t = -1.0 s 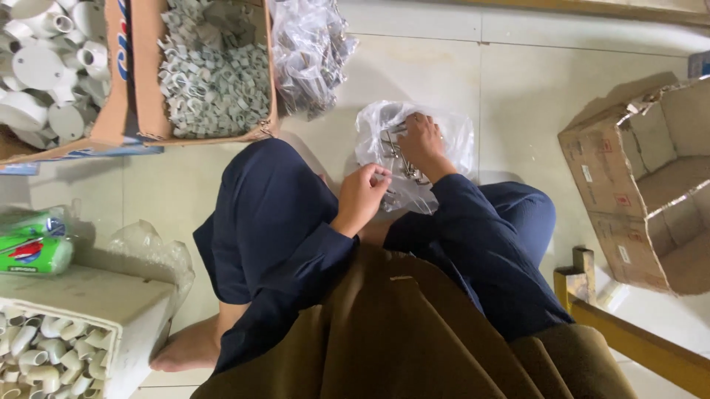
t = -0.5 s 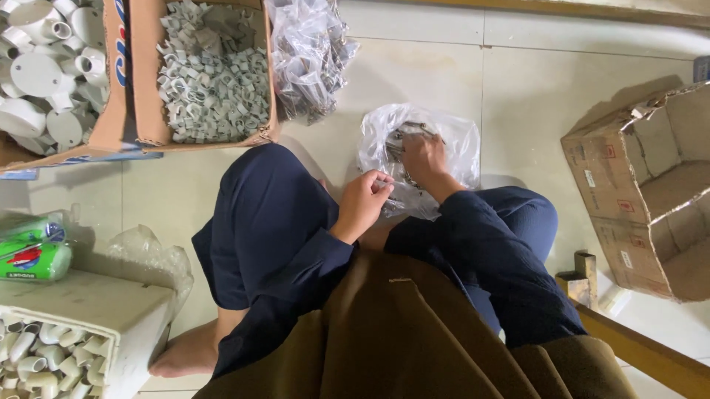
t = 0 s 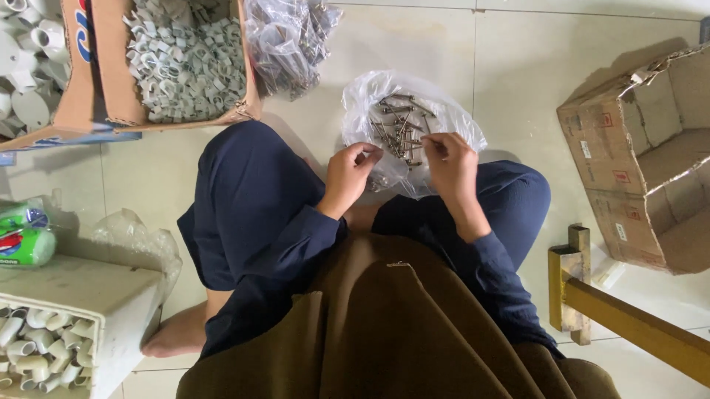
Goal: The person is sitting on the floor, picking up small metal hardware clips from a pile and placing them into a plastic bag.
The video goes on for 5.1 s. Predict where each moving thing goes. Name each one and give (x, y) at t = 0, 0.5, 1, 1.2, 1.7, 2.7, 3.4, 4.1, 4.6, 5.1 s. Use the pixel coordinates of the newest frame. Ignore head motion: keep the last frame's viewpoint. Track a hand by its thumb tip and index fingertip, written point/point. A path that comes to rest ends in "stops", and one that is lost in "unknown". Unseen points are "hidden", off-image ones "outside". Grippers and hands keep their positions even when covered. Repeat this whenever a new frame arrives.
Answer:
long metal screw: hidden hidden hidden (409, 135) (408, 128) (380, 160) (383, 163) (382, 162) (381, 162) hidden
long metal screw: hidden hidden hidden hidden hidden hidden hidden (410, 145) (407, 152) (382, 161)
right hand: (427, 141)/(423, 139) (415, 136)/(411, 131) (400, 149)/(403, 140) (406, 136)/(407, 130) (413, 129)/(410, 124) (423, 142)/(416, 134) (409, 150)/(414, 150) (408, 150)/(413, 149) (421, 145)/(423, 137) (412, 146)/(414, 137)

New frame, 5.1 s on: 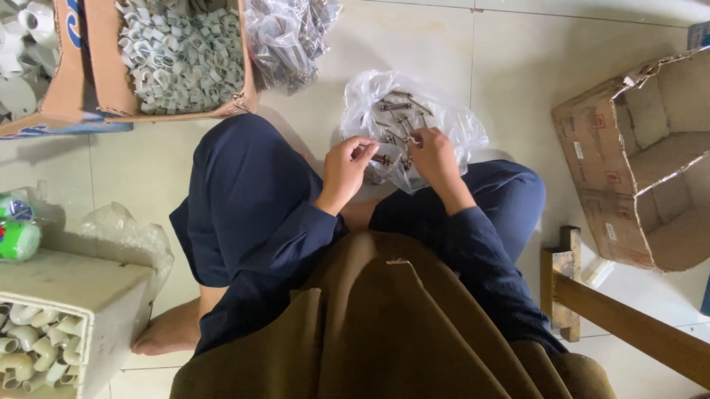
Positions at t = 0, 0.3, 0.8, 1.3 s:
long metal screw: hidden hidden (426, 131) (412, 150)

